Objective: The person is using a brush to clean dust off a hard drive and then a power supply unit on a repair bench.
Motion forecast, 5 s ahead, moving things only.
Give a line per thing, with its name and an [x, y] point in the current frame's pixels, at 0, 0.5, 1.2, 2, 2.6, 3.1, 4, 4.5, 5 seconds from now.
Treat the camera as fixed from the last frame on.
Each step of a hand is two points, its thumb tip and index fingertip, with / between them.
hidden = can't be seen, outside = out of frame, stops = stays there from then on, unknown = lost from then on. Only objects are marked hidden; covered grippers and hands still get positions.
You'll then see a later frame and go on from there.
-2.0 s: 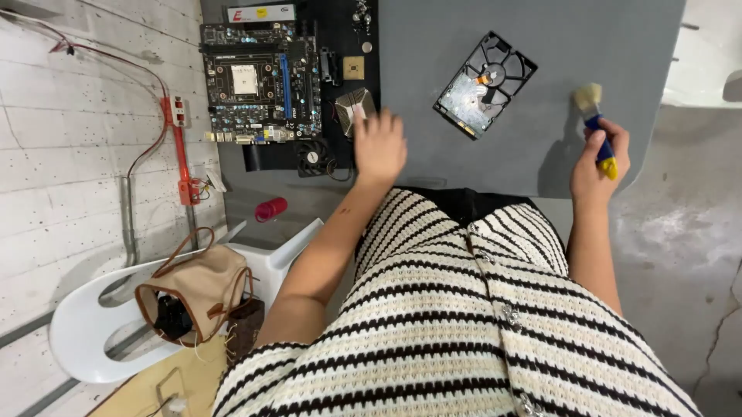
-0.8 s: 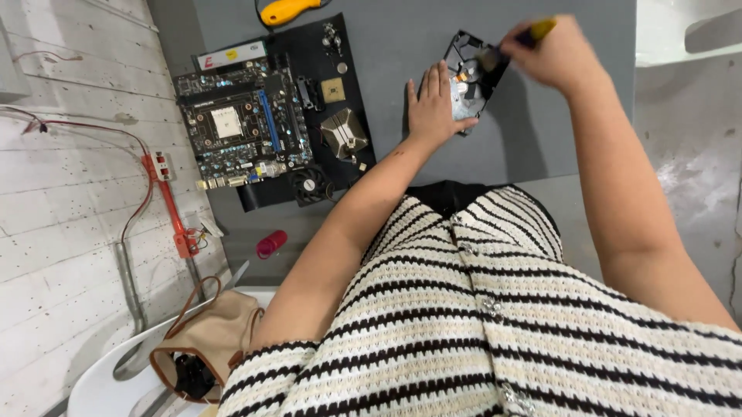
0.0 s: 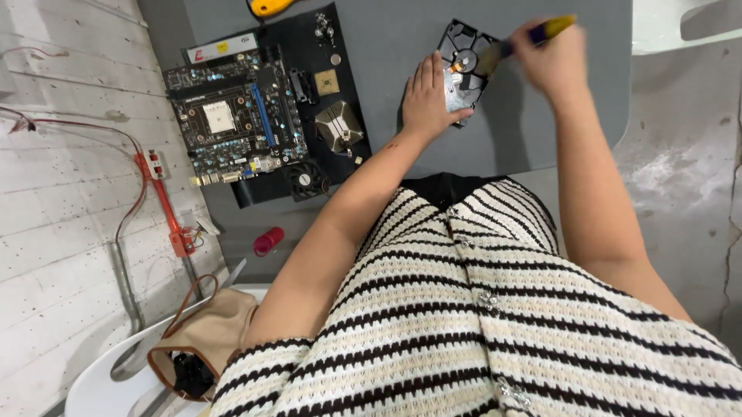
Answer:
hard drive: [465, 70] [477, 103] [469, 129] [469, 130] [467, 131] stops
brush with blue and yellow handle: [524, 41] [526, 96] [524, 104] [467, 158] [495, 142] [487, 141] [503, 167] [491, 164] [524, 135]
left hand: [474, 113]/[436, 54] [455, 129]/[449, 62] [451, 161]/[432, 117] [442, 169]/[442, 103] [435, 167]/[446, 105] [432, 166]/[448, 106] [429, 167]/[441, 108] stops
right hand: [516, 35]/[517, 40] [522, 91]/[521, 94] [519, 98]/[517, 100] [458, 158]/[457, 160] [486, 139]/[491, 137] [485, 146]/[485, 138] [499, 178]/[498, 170] [486, 172]/[484, 163] [518, 139]/[521, 131]

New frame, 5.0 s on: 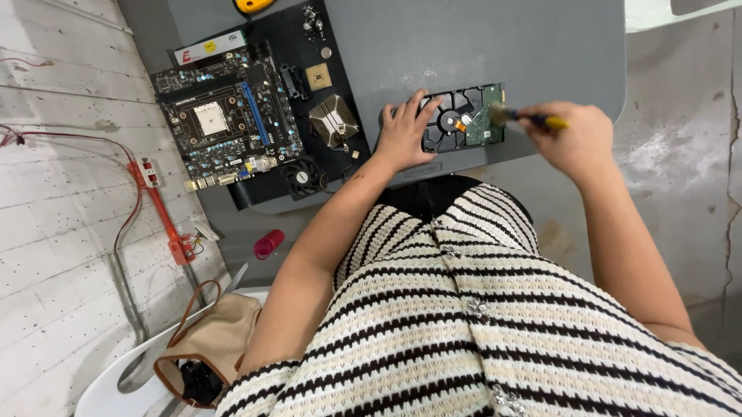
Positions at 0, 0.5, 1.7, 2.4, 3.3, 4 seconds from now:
brush with blue and yellow handle: [527, 117] [506, 125] [496, 129] [486, 97] [472, 91] [475, 91]
right hand: [521, 122]/[524, 113] [502, 135]/[501, 123] [491, 134]/[490, 125] [483, 91]/[485, 94] [471, 93]/[496, 96] [473, 89]/[474, 88]

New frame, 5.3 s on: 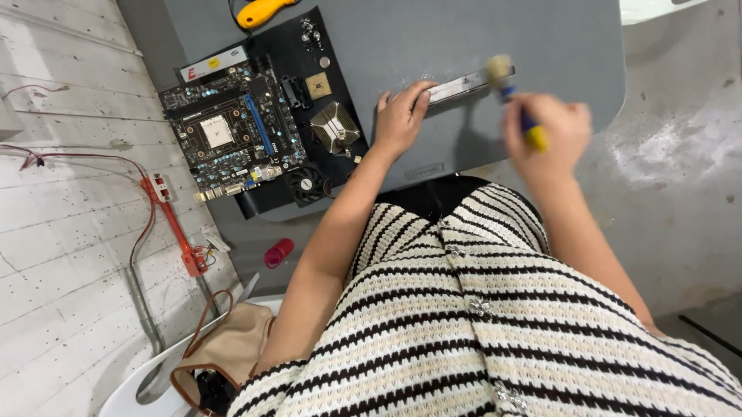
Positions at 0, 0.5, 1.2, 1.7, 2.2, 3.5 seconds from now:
hard drive: [461, 86] [461, 82] [448, 88] [443, 90] stops
brush with blue and yellow handle: [517, 104] [581, 93] [494, 106] [478, 120] [503, 100] [491, 117]
left hand: [427, 95]/[437, 87] [434, 95]/[431, 86] [415, 89]/[413, 82] [411, 103]/[395, 98] [413, 107]/[397, 91] [438, 132]/[408, 89]
right hand: [515, 104]/[512, 105] [580, 95]/[580, 89] [491, 107]/[491, 104] [474, 124]/[473, 118] [500, 100]/[501, 95] [473, 106]/[481, 98]

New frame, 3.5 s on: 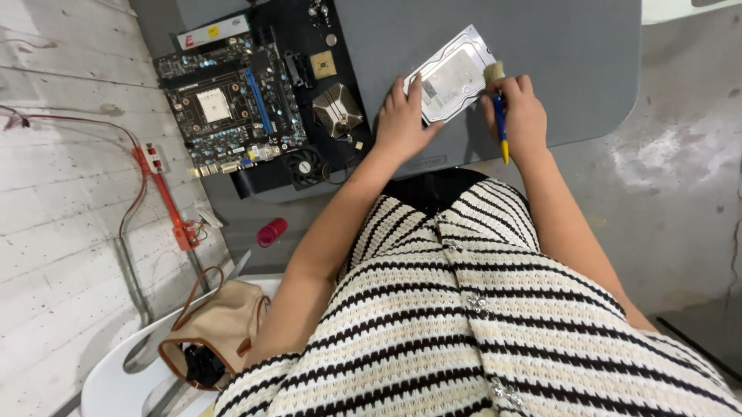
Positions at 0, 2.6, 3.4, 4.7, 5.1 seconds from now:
hard drive: [450, 76] [470, 44] [452, 70] [447, 75] [423, 72]
brush with blue and yellow handle: [500, 111] hidden [466, 98] [610, 66] [453, 116]
left hand: [444, 122]/[417, 75] [374, 77]/outside [450, 127]/[400, 73] [424, 96]/[415, 92] [380, 82]/[416, 107]
right hand: [482, 98]/[492, 90] outside [454, 107]/[455, 103] [601, 55]/[607, 52] [455, 116]/[439, 114]

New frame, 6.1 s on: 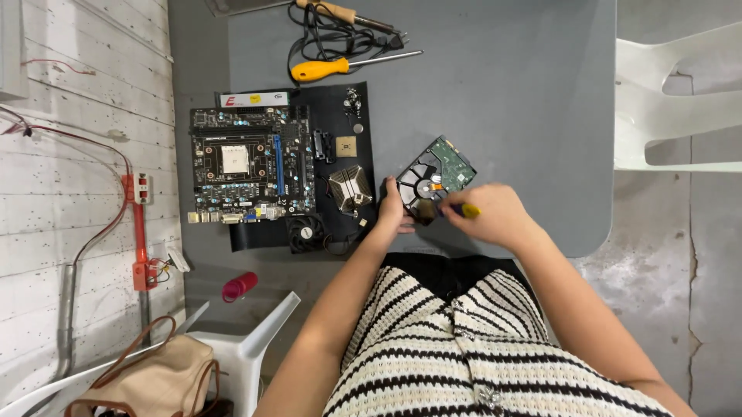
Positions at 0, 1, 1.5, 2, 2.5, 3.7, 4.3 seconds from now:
brush with blue and yellow handle: [448, 210] [455, 208] [465, 213] [472, 213] [443, 208] [580, 188] [474, 247]
left hand: [389, 176]/[401, 200] [393, 173]/[405, 199] [394, 173]/[410, 199] [396, 173]/[411, 199] [395, 174]/[402, 200] [405, 175]/[406, 186] [397, 165]/[397, 170]
right hand: [446, 213]/[448, 207] [452, 210]/[455, 209] [466, 208]/[461, 207] [475, 207]/[470, 208] [444, 203]/[443, 201] [568, 195]/[580, 188] [470, 274]/[479, 270]

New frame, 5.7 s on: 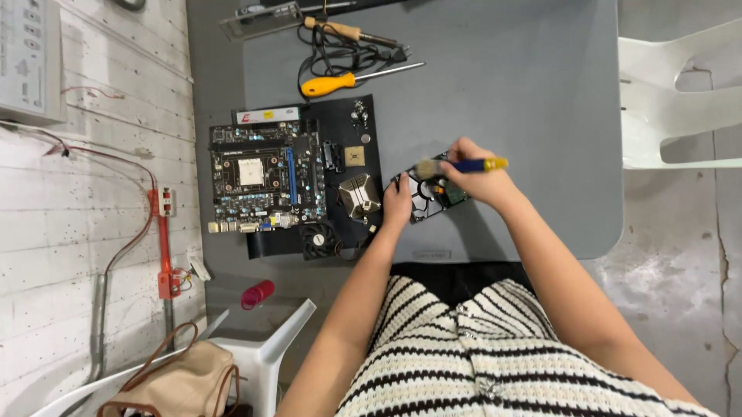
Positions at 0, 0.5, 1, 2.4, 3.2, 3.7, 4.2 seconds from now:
hard drive: [431, 188] [429, 189] [432, 188] [437, 188] [436, 187] [438, 186] [399, 174]
brush with blue and yellow handle: [460, 167] [434, 165] [453, 155] [470, 164] [513, 171] [550, 185] [523, 199]
left hand: [407, 172]/[409, 181] [390, 174]/[402, 181] [391, 173]/[403, 179] [394, 172]/[407, 182] [398, 172]/[411, 180] [401, 168]/[409, 175] [363, 171]/[356, 177]
right hand: [445, 169]/[454, 162] [420, 173]/[425, 171] [439, 165]/[443, 165] [456, 173]/[461, 168] [499, 178]/[498, 180] [537, 171]/[537, 165] [510, 208]/[512, 185]

